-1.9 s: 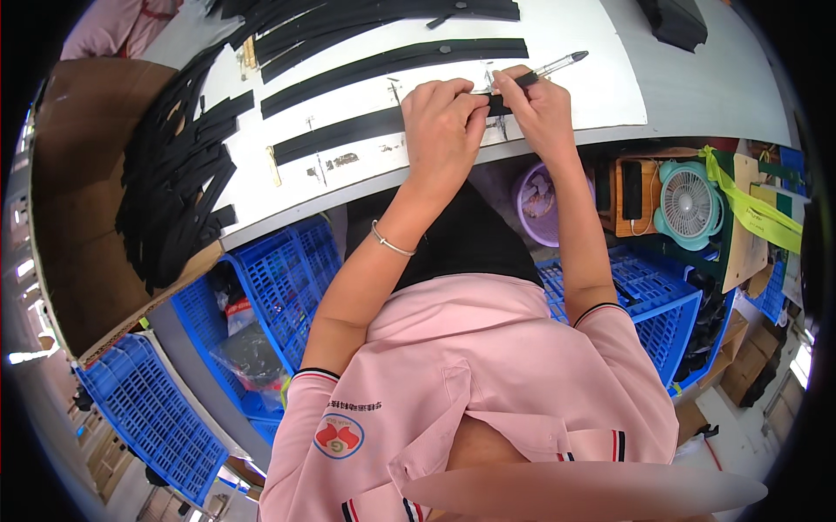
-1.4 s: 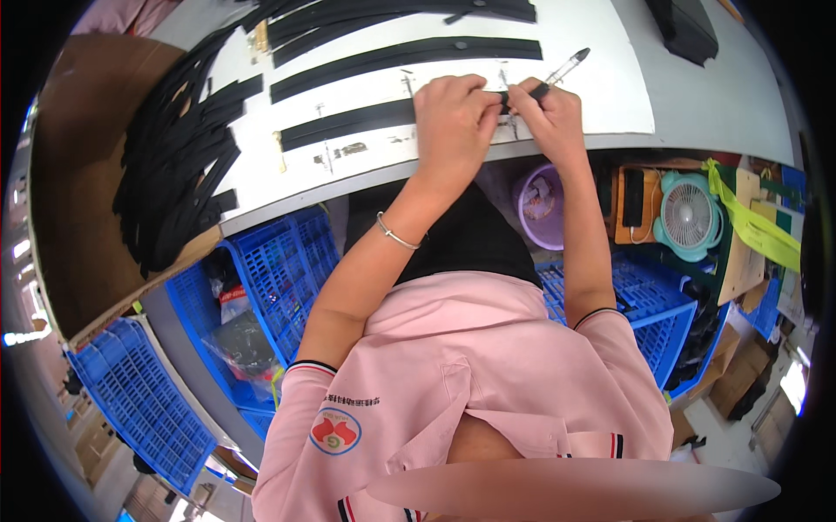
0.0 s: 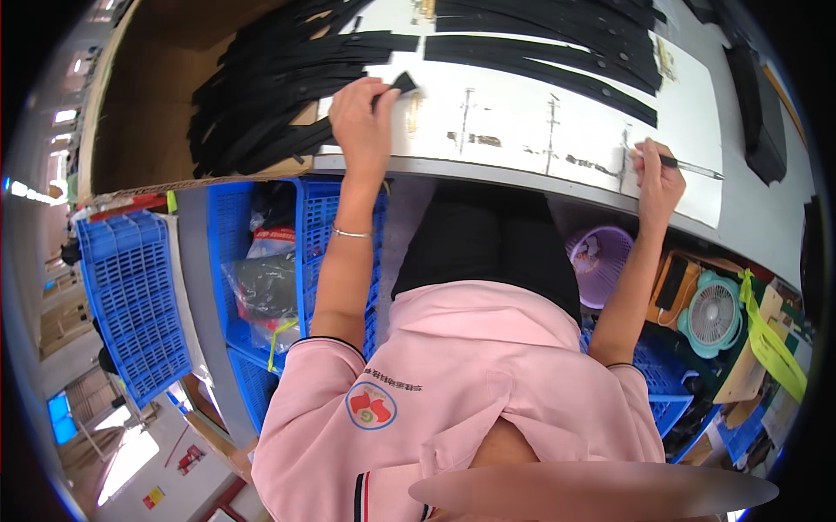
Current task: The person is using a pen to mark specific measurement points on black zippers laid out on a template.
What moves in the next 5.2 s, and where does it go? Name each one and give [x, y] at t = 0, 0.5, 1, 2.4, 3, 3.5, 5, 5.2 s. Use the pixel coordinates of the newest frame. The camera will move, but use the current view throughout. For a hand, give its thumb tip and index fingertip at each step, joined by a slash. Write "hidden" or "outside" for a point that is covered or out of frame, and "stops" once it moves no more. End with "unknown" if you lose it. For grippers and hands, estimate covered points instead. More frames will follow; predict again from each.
clear pen with black grip: [677, 163] [555, 192] [636, 215] [518, 99] [513, 102] [611, 117] [583, 118] [654, 142]
black zipper: [313, 134] [455, 131] [538, 136] [546, 132] [542, 131] stops
left hand: [394, 93]/[383, 91] [547, 143]/[551, 125] [480, 155]/[463, 116] [485, 152]/[462, 116] [480, 150]/[460, 115] [475, 150]/[457, 117] [539, 138]/[538, 129] [537, 138]/[535, 130]
right hand: [646, 143]/[637, 142] [562, 163]/[567, 136] [639, 188]/[652, 167] [475, 101]/[482, 112] [471, 115]/[473, 120] [565, 104]/[559, 112] [553, 122]/[554, 132] [619, 125]/[606, 128]

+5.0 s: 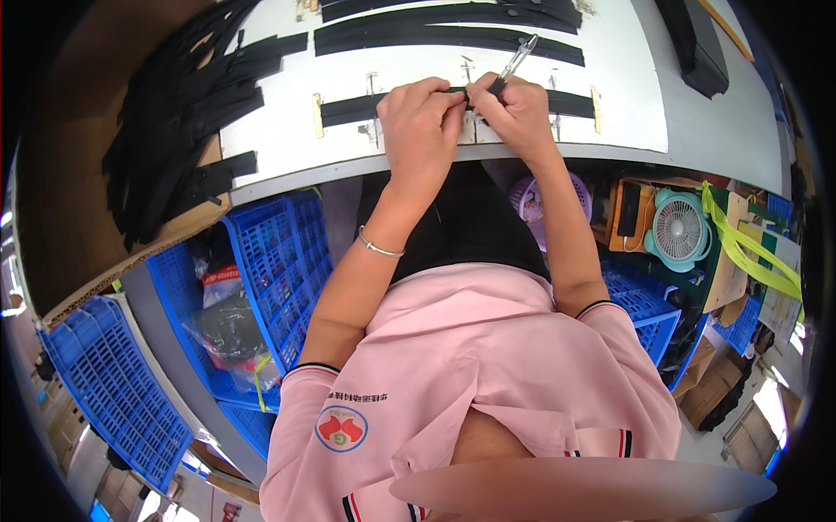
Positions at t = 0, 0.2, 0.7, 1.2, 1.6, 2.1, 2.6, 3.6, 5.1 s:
clear pen with black grip: [506, 74] [589, 84] [601, 87] [596, 91] [583, 88] [626, 102] [625, 106] [524, 159] [438, 75]
black zipper: [460, 99] [459, 99] [448, 103] [448, 104] [444, 103] [467, 50] stops
black zipper: hidden hidden hidden hidden hidden [180, 207] [236, 170] [395, 103] [454, 100]
left hand: [461, 107]/[458, 98] [459, 108]/[456, 99] [532, 110]/[532, 99] [537, 108]/[536, 100] [533, 108]/[536, 97] [525, 79]/[516, 45] [244, 173]/[244, 137] [498, 136]/[500, 105] [402, 143]/[367, 110]
right hand: [473, 87]/[477, 97] [547, 74]/[534, 81] [565, 76]/[558, 87] [561, 81]/[555, 91] [551, 87]/[548, 99] [595, 84]/[581, 88] [591, 80]/[580, 71] [514, 126]/[523, 100] [387, 85]/[393, 91]

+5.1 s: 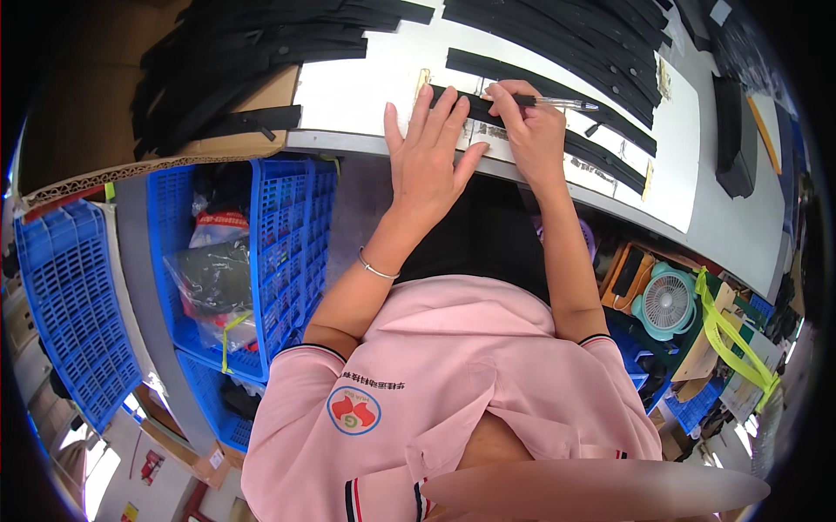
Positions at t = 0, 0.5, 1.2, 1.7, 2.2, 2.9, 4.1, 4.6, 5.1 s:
clear pen with black grip: [539, 102] [534, 104] [619, 146] [604, 137] [609, 147] [628, 163] [651, 181] [651, 191] [655, 191]
black zipper: [549, 130] [549, 134] [544, 130] [546, 133] [549, 135] [544, 134] [549, 135] [564, 114] hidden
bunch of black zippers: [568, 34] [568, 34] [568, 34] [568, 34] [568, 34] [568, 34] [568, 34] [568, 34] outside
left hand: [481, 148]/[463, 105] [479, 148]/[463, 106] [475, 146]/[460, 107] [476, 144]/[461, 106] [544, 141]/[546, 133] [540, 139]/[542, 132] [598, 165]/[601, 159] [591, 155]/[620, 118] [593, 19]/outside
right hand: [492, 91]/[490, 98] [488, 101]/[484, 111] [582, 119]/[572, 126] [569, 121]/[565, 129] [568, 124]/[565, 129] [589, 141]/[579, 148] [625, 158]/[616, 162] [624, 167]/[612, 176] [630, 166]/[618, 171]

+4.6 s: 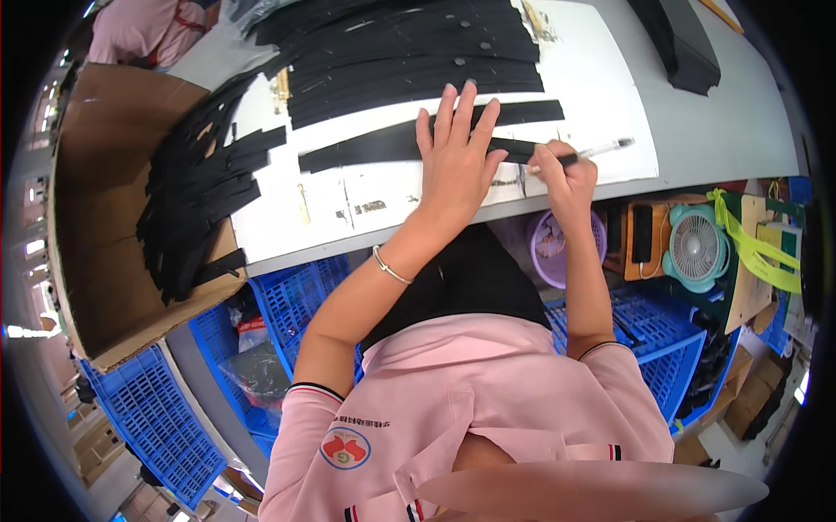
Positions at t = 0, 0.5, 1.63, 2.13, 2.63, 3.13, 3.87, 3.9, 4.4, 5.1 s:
clear pen with black grip: [581, 155] [587, 153] [586, 133] [579, 136] [499, 217] [550, 216] [419, 146] [410, 145] [396, 155] [399, 160]
bunch of black zippers: [408, 59] [382, 4] [360, 79] stops
black zipper: hidden hidden [230, 195] [239, 186] [383, 177] [430, 169] [429, 170] stops
left hand: [497, 157]/[496, 104] [439, 11]/outside [262, 181]/[236, 176] [282, 159]/[279, 150] [474, 185]/[459, 144] [399, 216]/[358, 179] [383, 215]/[339, 185] stops
right hand: [533, 150]/[530, 165] [543, 143]/[535, 155] [546, 127]/[539, 135] [540, 127]/[533, 132] [491, 178]/[493, 158] [549, 174]/[548, 154] [374, 157]/[374, 159] [364, 158]/[366, 160] [355, 172]/[363, 168] [361, 187]/[375, 192]

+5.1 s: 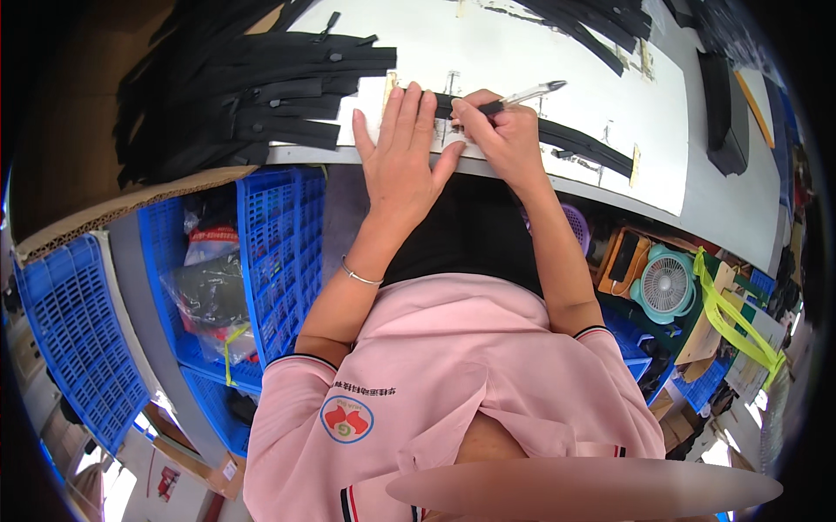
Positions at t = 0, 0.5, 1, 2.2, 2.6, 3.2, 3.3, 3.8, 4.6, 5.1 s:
clear pen with black grip: [508, 102] [593, 129] [586, 128] [643, 159] [631, 153] [626, 154] [624, 152] [661, 182] [651, 171] [573, 202]
black zipper: [525, 124] [519, 123] [519, 124] [520, 125] [514, 125] [511, 124] [509, 123] [529, 85] [529, 66] [529, 66]
black zipper: hidden hidden hidden hidden hidden hidden hidden hidden [279, 74] [450, 119]
left hand: [456, 146]/[429, 99] [453, 145]/[424, 97] [526, 177]/[520, 126] [543, 164]/[542, 131] [586, 155]/[588, 147] [584, 154]/[587, 147] [582, 153]/[585, 146] [573, 136]/[576, 99] [343, 63]/[334, 49] [545, 149]/[554, 125]
right hand: [458, 108]/[461, 121] [553, 111]/[548, 124] [549, 109]/[544, 119] [617, 135]/[605, 141] [606, 133]/[598, 138] [598, 141]/[593, 153] [596, 141]/[593, 153] [637, 155]/[624, 155] [627, 144]/[616, 144] [573, 156]/[588, 138]

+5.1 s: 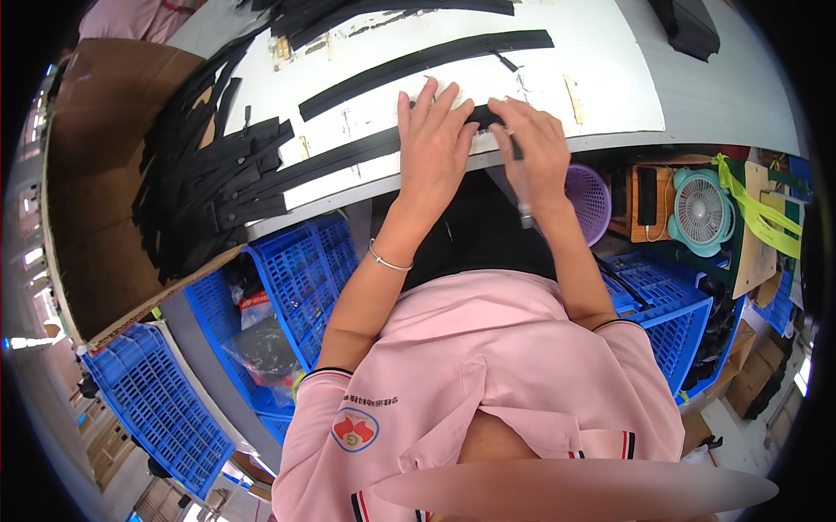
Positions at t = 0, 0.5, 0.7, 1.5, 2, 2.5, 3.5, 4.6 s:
clear pen with black grip: [519, 170] [578, 165] [583, 170] [414, 98] [404, 103] [403, 108] [498, 83] [583, 87]
black zipper: [366, 149] [435, 119] [439, 118] [431, 117] stops
left hand: [474, 129]/[470, 102] [417, 164]/[390, 126] [390, 171]/[359, 138] [392, 168]/[356, 140] unknown
right hand: [500, 123]/[501, 99] [560, 126]/[567, 99] [566, 123]/[572, 99] [368, 111]/[369, 114] [362, 121]/[372, 122] [366, 133]/[373, 136] [451, 88]/[449, 99] [533, 79]/[520, 89]

